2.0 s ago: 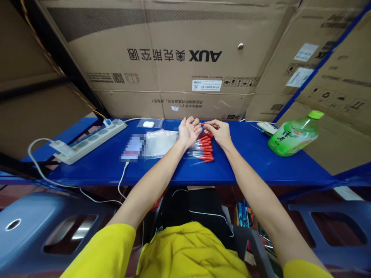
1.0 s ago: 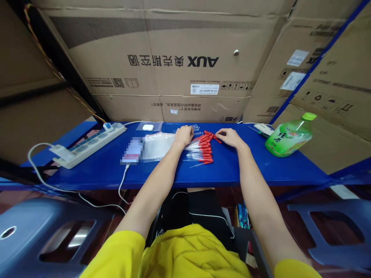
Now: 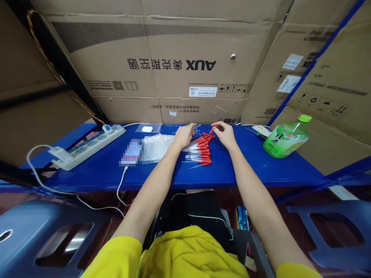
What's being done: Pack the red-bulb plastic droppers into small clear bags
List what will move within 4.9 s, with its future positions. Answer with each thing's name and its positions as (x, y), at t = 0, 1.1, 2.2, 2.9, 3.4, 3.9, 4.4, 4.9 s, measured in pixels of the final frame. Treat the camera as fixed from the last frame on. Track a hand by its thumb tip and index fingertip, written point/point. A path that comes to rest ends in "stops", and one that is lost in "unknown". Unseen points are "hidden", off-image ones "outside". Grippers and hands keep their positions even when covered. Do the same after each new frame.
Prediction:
red-bulb dropper: (215, 126) (218, 137) (209, 126) (207, 128) (206, 128) (207, 127) (205, 129) (205, 129)
left hand: (192, 131)/(197, 127) (200, 130)/(199, 133) (204, 127)/(206, 127) (203, 129)/(205, 129) (203, 130)/(205, 130) (203, 128)/(204, 127) (203, 130)/(204, 131) (201, 130)/(202, 131)
right hand: (213, 128)/(212, 127) (217, 140)/(215, 137) (209, 125)/(210, 126) (206, 127)/(207, 128) (205, 127)/(206, 128) (205, 128)/(205, 127) stops

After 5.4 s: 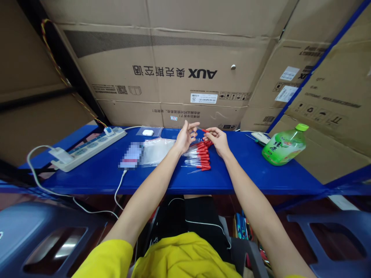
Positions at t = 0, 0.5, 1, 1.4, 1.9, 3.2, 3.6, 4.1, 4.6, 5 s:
red-bulb dropper: (205, 131) (204, 130) (204, 131) (203, 132) (203, 132) (201, 133) (201, 132) (202, 133) (202, 136) (203, 140)
clear dropper tube: (199, 129) (198, 129) (198, 130) (198, 130) (197, 132) (196, 132) (196, 132) (197, 132) (195, 135) (197, 143)
left hand: (186, 118)/(200, 124) (184, 119)/(197, 127) (186, 122)/(195, 129) (186, 122)/(194, 128) (186, 124)/(194, 129) (185, 124)/(192, 130) (182, 121)/(192, 129) (186, 122)/(193, 131) (183, 124)/(190, 128) (193, 144)/(194, 143)
right hand: (206, 133)/(207, 131) (205, 133)/(207, 130) (206, 133)/(207, 134) (205, 134)/(206, 134) (204, 135)/(204, 134) (203, 136)/(204, 134) (203, 135)/(204, 132) (203, 136)/(203, 135) (205, 137)/(205, 137) (204, 141)/(204, 143)

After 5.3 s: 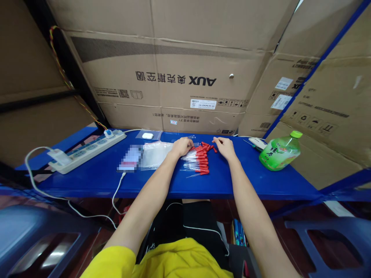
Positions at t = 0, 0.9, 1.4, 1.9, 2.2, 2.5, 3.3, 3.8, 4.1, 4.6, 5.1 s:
red-bulb dropper: (215, 150) (213, 142) (208, 134) (210, 135) (211, 133) (206, 135) (205, 138) (205, 140) stops
left hand: (190, 147)/(193, 147) (190, 137)/(195, 138) (198, 140)/(203, 142) (197, 140)/(202, 141) (202, 138)/(203, 140) (203, 137)/(204, 141) (204, 138)/(203, 144) (203, 141)/(204, 143) (202, 141)/(205, 143) (202, 139)/(204, 142) (202, 142)/(202, 144)
right hand: (214, 138)/(212, 142) (212, 141)/(211, 138) (207, 137)/(207, 135) (207, 137)/(208, 136) (209, 135)/(209, 133) (205, 138)/(205, 137) (206, 139)/(206, 138) (204, 141)/(203, 140) (204, 141)/(203, 139) (204, 140)/(204, 139) (202, 142)/(200, 143)

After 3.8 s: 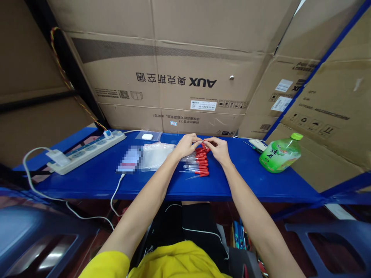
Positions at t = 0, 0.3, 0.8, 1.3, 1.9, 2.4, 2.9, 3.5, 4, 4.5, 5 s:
left hand: (203, 142)/(204, 145) (203, 142)/(205, 144) (202, 141)/(204, 143) (202, 144)/(202, 146) (190, 125)/(194, 129) (179, 122)/(185, 135) (181, 124)/(186, 136) (181, 125)/(187, 133) (179, 126)/(186, 135) (178, 126)/(185, 134) (182, 127)/(186, 136)

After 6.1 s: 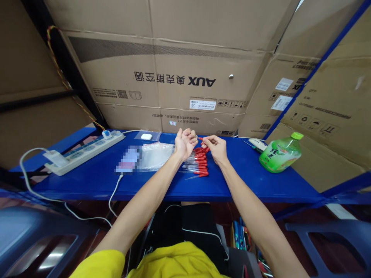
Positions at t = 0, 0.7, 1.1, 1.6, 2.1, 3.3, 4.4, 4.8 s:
red-bulb dropper: hidden hidden hidden hidden (213, 147) (215, 141) (209, 136) (208, 136)
clear dropper tube: hidden hidden hidden hidden hidden (195, 141) (202, 136) (202, 136)
left hand: (183, 127)/(186, 136) (184, 129)/(187, 137) (182, 127)/(184, 133) (188, 143)/(189, 143) (189, 144)/(189, 142) (190, 147)/(195, 143) (202, 136)/(205, 138) (203, 136)/(205, 138)
right hand: (203, 139)/(204, 140) (202, 140)/(203, 140) (204, 141)/(204, 142) (205, 141)/(203, 144) (213, 148)/(210, 145) (212, 142)/(210, 141) (207, 139)/(206, 136) (207, 139)/(206, 136)

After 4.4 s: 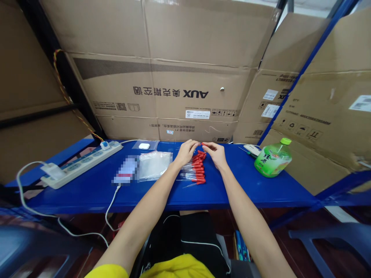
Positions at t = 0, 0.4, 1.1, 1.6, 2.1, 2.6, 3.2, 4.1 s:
red-bulb dropper: (205, 144) (204, 144) (202, 146) (200, 147) (202, 145) (198, 147) (196, 148) (199, 150)
clear dropper tube: (198, 144) (198, 144) (198, 146) (196, 147) (196, 144) (192, 145) (191, 147) (192, 151)
left hand: (198, 144)/(201, 146) (199, 144)/(201, 145) (199, 147)/(201, 150) (198, 149)/(200, 151) (182, 134)/(191, 138) (177, 137)/(180, 145) (178, 136)/(181, 146) (178, 140)/(181, 144)

